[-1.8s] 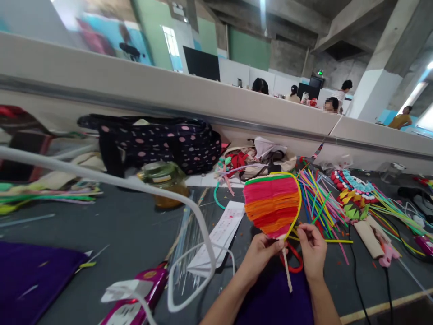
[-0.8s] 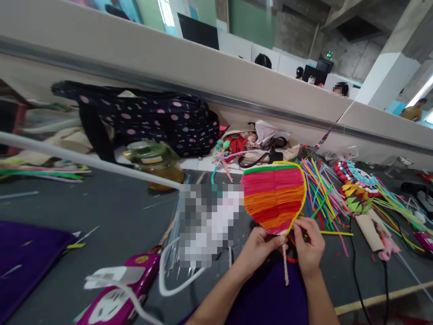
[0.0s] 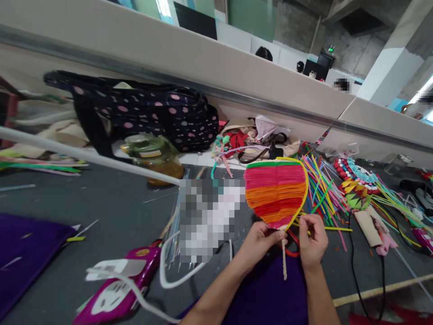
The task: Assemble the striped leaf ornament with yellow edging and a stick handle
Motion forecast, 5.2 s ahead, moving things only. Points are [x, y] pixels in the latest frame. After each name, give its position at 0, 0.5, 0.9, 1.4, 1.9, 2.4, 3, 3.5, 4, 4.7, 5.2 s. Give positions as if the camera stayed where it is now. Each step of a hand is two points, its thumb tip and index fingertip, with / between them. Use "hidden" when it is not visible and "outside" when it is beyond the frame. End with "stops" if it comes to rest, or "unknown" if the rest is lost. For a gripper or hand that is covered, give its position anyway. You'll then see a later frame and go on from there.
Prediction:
striped leaf ornament with yellow edging and stick handle: [276, 192] [275, 193] [274, 194] [271, 191] [266, 189] [267, 191] [269, 191] [271, 192] [268, 192] [273, 195] [274, 196]
left hand: [289, 234]/[290, 233] [289, 235]/[289, 235] [288, 235]/[286, 236] [284, 230]/[283, 228] [281, 229]/[280, 227] [282, 233]/[283, 228] [284, 238]/[285, 231] [286, 239]/[286, 234] [283, 234]/[285, 233] [287, 237]/[289, 233] [286, 241]/[289, 237]
right hand: [303, 222]/[300, 221] [299, 223]/[295, 216] [300, 224]/[293, 213] [305, 216]/[299, 214] [318, 236]/[318, 247] [307, 265]/[306, 273] [287, 239]/[284, 240] [286, 240]/[283, 235] [284, 243]/[279, 229] [291, 236]/[288, 224] [291, 232]/[289, 224]

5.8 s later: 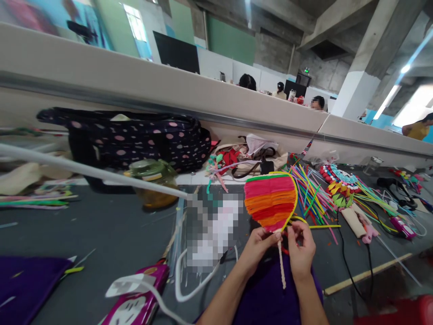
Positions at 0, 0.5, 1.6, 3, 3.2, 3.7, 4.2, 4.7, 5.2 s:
striped leaf ornament with yellow edging and stick handle: [271, 200] [272, 201] [276, 203] [276, 204] [274, 202] [265, 203] [271, 207] [261, 201] [259, 208]
left hand: [283, 235]/[284, 234] [283, 235]/[284, 236] [286, 238]/[287, 239] [287, 241]/[288, 243] [287, 235]/[287, 238] [291, 235]/[290, 234] [293, 244]/[291, 241] [285, 237]/[282, 235] [283, 249]/[281, 244]
right hand: [291, 229]/[291, 226] [293, 230]/[292, 225] [298, 227]/[294, 225] [305, 217]/[308, 212] [306, 220]/[307, 214] [309, 233]/[307, 228] [305, 228]/[301, 233] [305, 227]/[302, 227] [340, 249]/[348, 261]

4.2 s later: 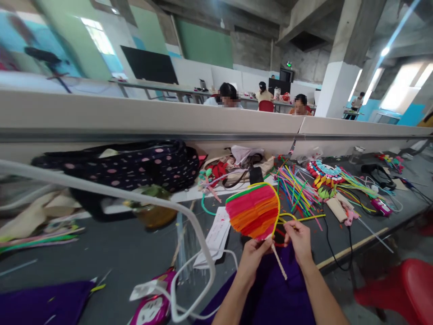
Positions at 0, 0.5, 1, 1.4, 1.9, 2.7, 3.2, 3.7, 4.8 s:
striped leaf ornament with yellow edging and stick handle: [254, 211] [245, 207] [243, 214] [243, 221] [246, 230] [240, 234] [239, 231] [252, 232] [261, 235]
left hand: [275, 238]/[276, 236] [267, 234]/[267, 232] [265, 243]/[266, 240] [269, 253]/[271, 248] [275, 266]/[277, 258] [269, 266]/[272, 260] [268, 261]/[271, 257] [275, 273]/[277, 267] [278, 282]/[281, 279]
right hand: [286, 223]/[284, 228] [288, 222]/[286, 223] [317, 235]/[324, 244] [335, 242]/[335, 250] [346, 236]/[342, 234] [330, 258]/[330, 256] [315, 242]/[315, 228] [296, 212]/[289, 207] [293, 211]/[295, 210]

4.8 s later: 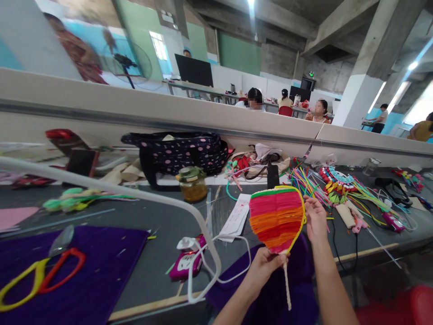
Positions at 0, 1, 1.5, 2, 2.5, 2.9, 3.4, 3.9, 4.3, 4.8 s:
striped leaf ornament with yellow edging and stick handle: [277, 218] [276, 220] [280, 229] [281, 230] [278, 223] [271, 214] [275, 214] [273, 213] [272, 214] [266, 214]
left hand: [288, 257]/[290, 258] [287, 261]/[288, 261] [285, 271]/[285, 272] [283, 274]/[284, 275] [281, 263]/[283, 262] [282, 247]/[283, 247] [286, 248]/[288, 247] [287, 249]/[287, 251] [285, 247]/[285, 247] [285, 238]/[285, 239]
right hand: [306, 203]/[307, 203] [302, 205]/[302, 199] [301, 198]/[293, 195] [304, 199]/[294, 200] [311, 193]/[309, 191] [296, 225]/[296, 229] [291, 232]/[293, 239] [291, 232]/[292, 239] [289, 231]/[291, 238] [286, 243]/[286, 239]

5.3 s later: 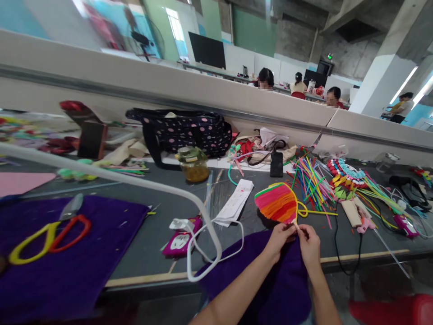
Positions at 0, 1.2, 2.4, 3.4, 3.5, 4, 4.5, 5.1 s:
striped leaf ornament with yellow edging and stick handle: [277, 203] [280, 208] [279, 212] [278, 210] [279, 211] [285, 205] [283, 206] [286, 205]
left hand: [299, 227]/[299, 228] [275, 195]/[277, 188] [277, 197]/[276, 187] [273, 190]/[275, 187] [273, 189]/[275, 187] unknown
right hand: [300, 229]/[297, 228] [295, 204]/[292, 192] [292, 202]/[288, 186] [298, 197]/[295, 199] [301, 208]/[300, 214] [306, 230]/[306, 230] [316, 225]/[312, 224] [318, 222]/[316, 227]

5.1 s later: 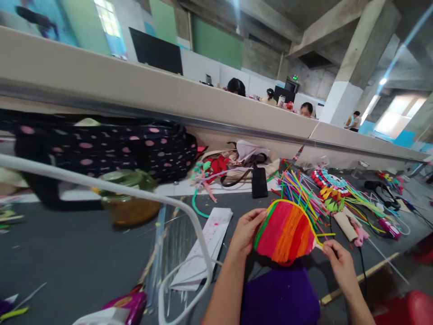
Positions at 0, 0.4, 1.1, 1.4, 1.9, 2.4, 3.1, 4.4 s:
striped leaf ornament with yellow edging and stick handle: [285, 232] [285, 229] [286, 231] [288, 234] [289, 233] [292, 232] [294, 232] [293, 229]
left hand: [269, 214]/[268, 212] [268, 212]/[268, 212] [274, 212]/[277, 216] [277, 214]/[281, 218] [278, 214]/[281, 217] [282, 218]/[283, 214] [281, 218]/[283, 220] [276, 216]/[277, 218]
right hand: [324, 246]/[322, 252] [320, 248]/[317, 252] [298, 210]/[295, 210] [290, 206]/[288, 208] [292, 206]/[290, 211] [295, 203]/[296, 212] [298, 202]/[299, 210] [318, 192]/[316, 198]

